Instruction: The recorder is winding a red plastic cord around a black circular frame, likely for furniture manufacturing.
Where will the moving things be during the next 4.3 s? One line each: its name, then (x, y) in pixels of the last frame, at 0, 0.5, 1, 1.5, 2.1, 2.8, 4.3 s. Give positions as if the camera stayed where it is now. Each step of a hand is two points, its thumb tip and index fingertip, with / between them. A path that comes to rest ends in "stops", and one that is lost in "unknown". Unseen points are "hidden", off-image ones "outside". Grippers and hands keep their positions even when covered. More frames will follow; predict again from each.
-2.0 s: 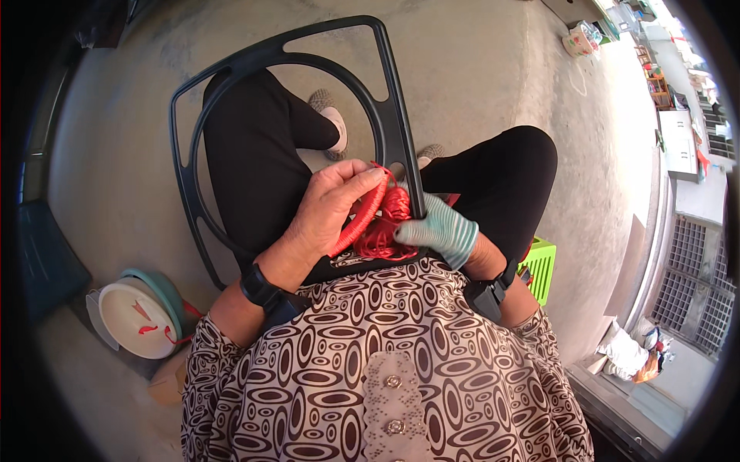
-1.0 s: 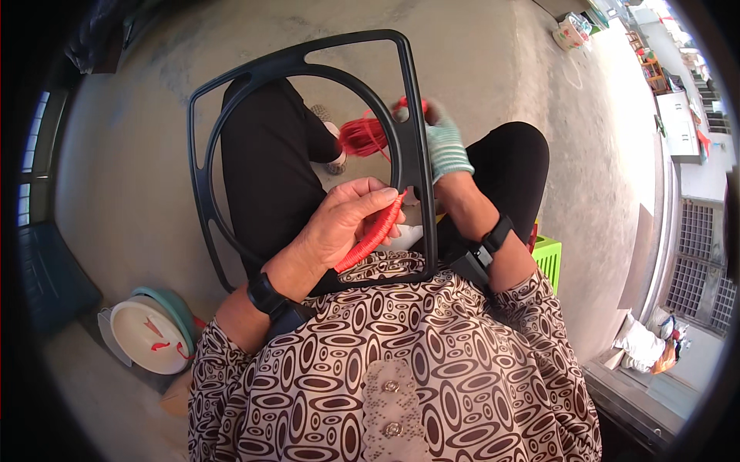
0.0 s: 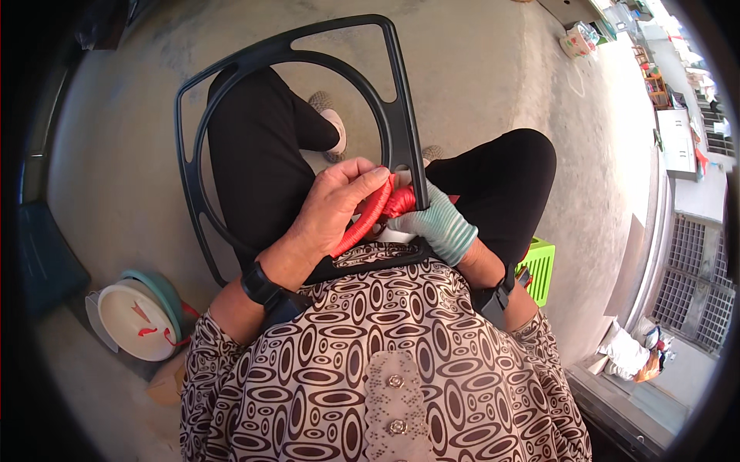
black plastic frame with circular opening: (297, 156) (297, 153) (319, 149) (302, 152) (296, 152) (298, 159) (292, 154)
bundle of red plastic cord: (404, 203) (494, 193) (369, 152) (407, 190) (388, 211) (482, 170) (400, 214)
left hand: (379, 170)/(384, 182) (382, 167)/(386, 177) (391, 177)/(399, 182) (386, 167)/(392, 175) (372, 161)/(380, 172) (377, 173)/(389, 189) (374, 169)/(381, 171)
right hand: (388, 219)/(386, 193) (503, 165)/(485, 163) (401, 99)/(365, 110) (400, 166)/(397, 153) (396, 225)/(377, 201) (510, 148)/(486, 155) (391, 196)/(384, 178)

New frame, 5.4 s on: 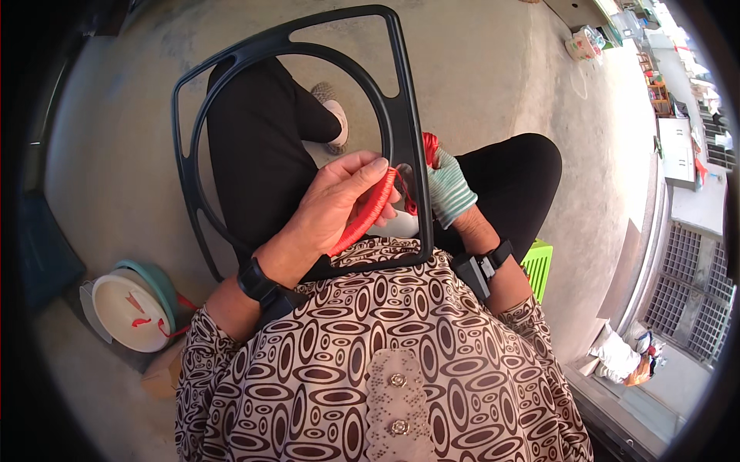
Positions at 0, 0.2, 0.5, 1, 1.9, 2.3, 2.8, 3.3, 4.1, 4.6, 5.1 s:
black plastic frame with circular opening: (295, 147) (294, 147) (298, 146) (301, 146) (296, 150) (296, 148) (297, 150) (299, 148) (272, 131) (326, 98) (265, 78)
bundle of red plastic cord: (424, 171) (420, 166) (437, 126) (410, 155) (404, 213) (456, 175) (474, 180) (481, 215) (500, 154) (417, 178) (417, 178)
left hand: (376, 159)/(389, 170) (377, 159)/(387, 172) (384, 163)/(390, 175) (367, 165)/(382, 160) (382, 166)/(389, 173) (383, 167)/(388, 178) (384, 174)/(395, 190) (383, 162)/(392, 173) (320, 127)/(329, 139) (382, 119)/(387, 137) (270, 68)/(295, 78)
right hand: (408, 153)/(405, 159) (420, 142)/(407, 153) (421, 122)/(429, 117) (436, 84)/(350, 97) (391, 216)/(389, 197) (444, 178)/(445, 167) (462, 171)/(437, 159) (453, 173)/(433, 178) (513, 129)/(499, 130) (428, 173)/(438, 156) (425, 183)/(430, 161)

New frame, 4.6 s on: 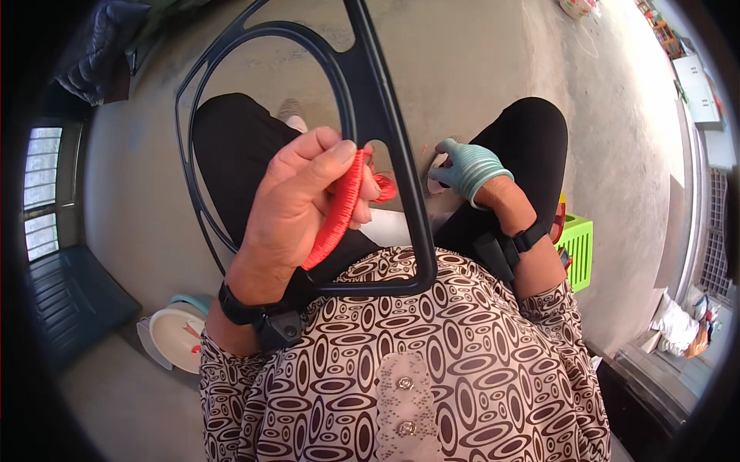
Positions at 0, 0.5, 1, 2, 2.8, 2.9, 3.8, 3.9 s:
black plastic frame with circular opening: (283, 139) (241, 132) (270, 133) (174, 170) (282, 162) (282, 165) (300, 157) (304, 159)
bundle of red plastic cord: (382, 185) (382, 185) (382, 185) (418, 165) (354, 93) (351, 90) (460, 66) (446, 60)
left hand: (335, 141)/(346, 155) (242, 124)/(265, 125) (307, 140)/(314, 153) (156, 170)/(183, 170) (373, 183)/(374, 195) (372, 181)/(373, 193) (339, 246)/(335, 245) (340, 254)/(338, 250)
right hand: (436, 171)/(445, 152) (432, 182)/(435, 159) (365, 174)/(362, 130) (418, 159)/(424, 133) (407, 64)/(377, 56) (385, 79)/(393, 42) outside/(425, 5) outside/(411, 4)

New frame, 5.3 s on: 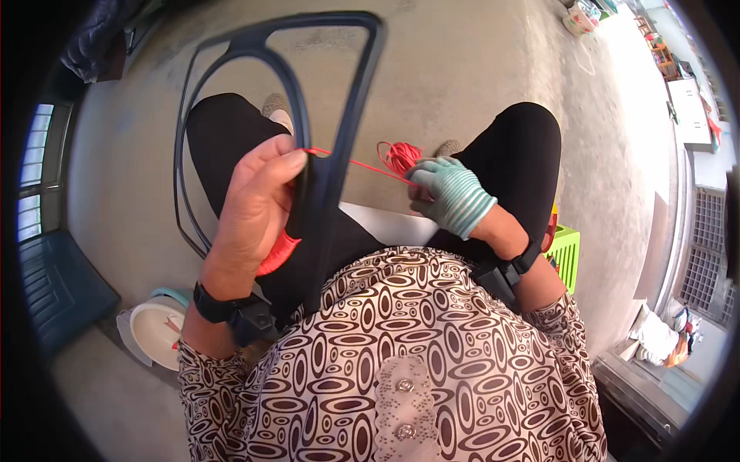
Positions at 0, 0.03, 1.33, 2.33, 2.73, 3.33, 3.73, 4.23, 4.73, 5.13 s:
black plastic frame with circular opening: (257, 156) (251, 159) (248, 179) (249, 195) (259, 186) (270, 174) (274, 171) (271, 176) (271, 176) (278, 171)
bundle of red plastic cord: (401, 158) (401, 158) (344, 195) (538, 132) (418, 153) (357, 146) (376, 135) (565, 104) (543, 134) (387, 128)
left hand: (308, 155)/(317, 163) (301, 156)/(309, 162) (291, 203)/(311, 196) (312, 186)/(319, 186) (336, 180)/(350, 175) (354, 152)/(369, 193) (314, 145)/(365, 175) (325, 166)/(368, 179) (344, 173)/(352, 179) (360, 178)/(363, 188)
right hand: (419, 202)/(421, 191) (424, 198)/(426, 189) (371, 217)/(347, 201) (568, 100)/(538, 99) (424, 144)/(412, 135) (341, 130)/(321, 124) (366, 129)/(341, 118) (575, 71)/(551, 69) (559, 94)/(520, 93) (392, 121)/(367, 90)

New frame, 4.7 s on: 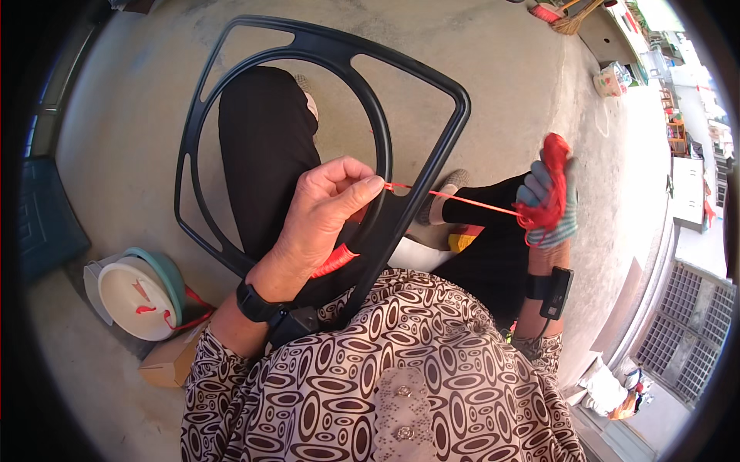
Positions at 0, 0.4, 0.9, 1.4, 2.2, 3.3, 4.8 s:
bundle of red plastic cord: (548, 186) (419, 146) (398, 172) (366, 127) (534, 179) (412, 176) (515, 211)
left hand: (375, 179)/(378, 186) (392, 189)/(391, 199) (375, 161)/(401, 187) (376, 186)/(395, 193) (377, 193)/(398, 196) (408, 208)/(393, 198) (378, 175)/(386, 186)
right hand: (573, 156)/(541, 146) (437, 144)/(413, 105) (407, 178)/(388, 157) (411, 95)/(385, 93) (560, 149)/(538, 131) (410, 197)/(398, 162) (547, 177)/(513, 180)

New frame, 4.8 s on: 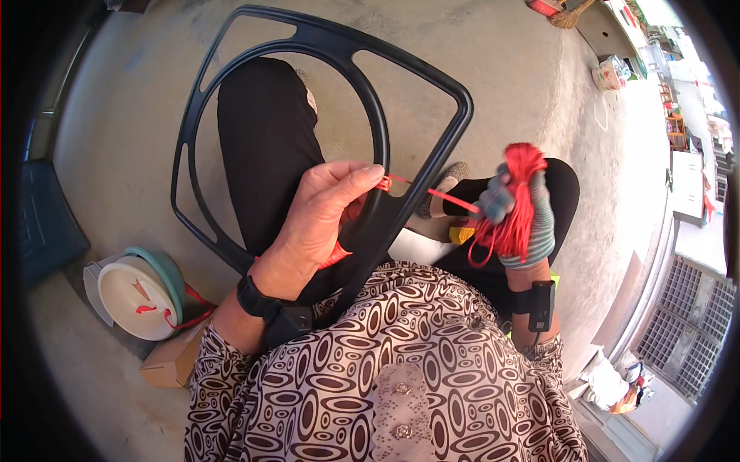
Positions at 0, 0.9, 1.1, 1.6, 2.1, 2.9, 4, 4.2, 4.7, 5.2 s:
black plastic frame with circular opening: (296, 155) (304, 155) (301, 153) (296, 155) (299, 154) (310, 149) stops
bundle of red plastic cord: (513, 204) (380, 150) (391, 148) (573, 164) (526, 173) (387, 122) (423, 138) (392, 148) (502, 119) (528, 164)
left hand: (373, 168)/(381, 180) (384, 161)/(390, 187) (364, 147)/(387, 176) (352, 157)/(384, 180) (379, 172)/(379, 180) (368, 153)/(396, 179) (395, 172)/(394, 186) (381, 150)/(392, 178) (371, 160)/(399, 177) (385, 166)/(388, 173)
right hand: (546, 169)/(512, 173) (385, 125)/(365, 128) (406, 123)/(363, 133) (580, 137)/(569, 135) (544, 153)/(519, 150) (440, 82)/(407, 87) (433, 133)/(403, 106) (403, 122)/(365, 138) (525, 101)/(503, 95) (547, 141)/(519, 138)

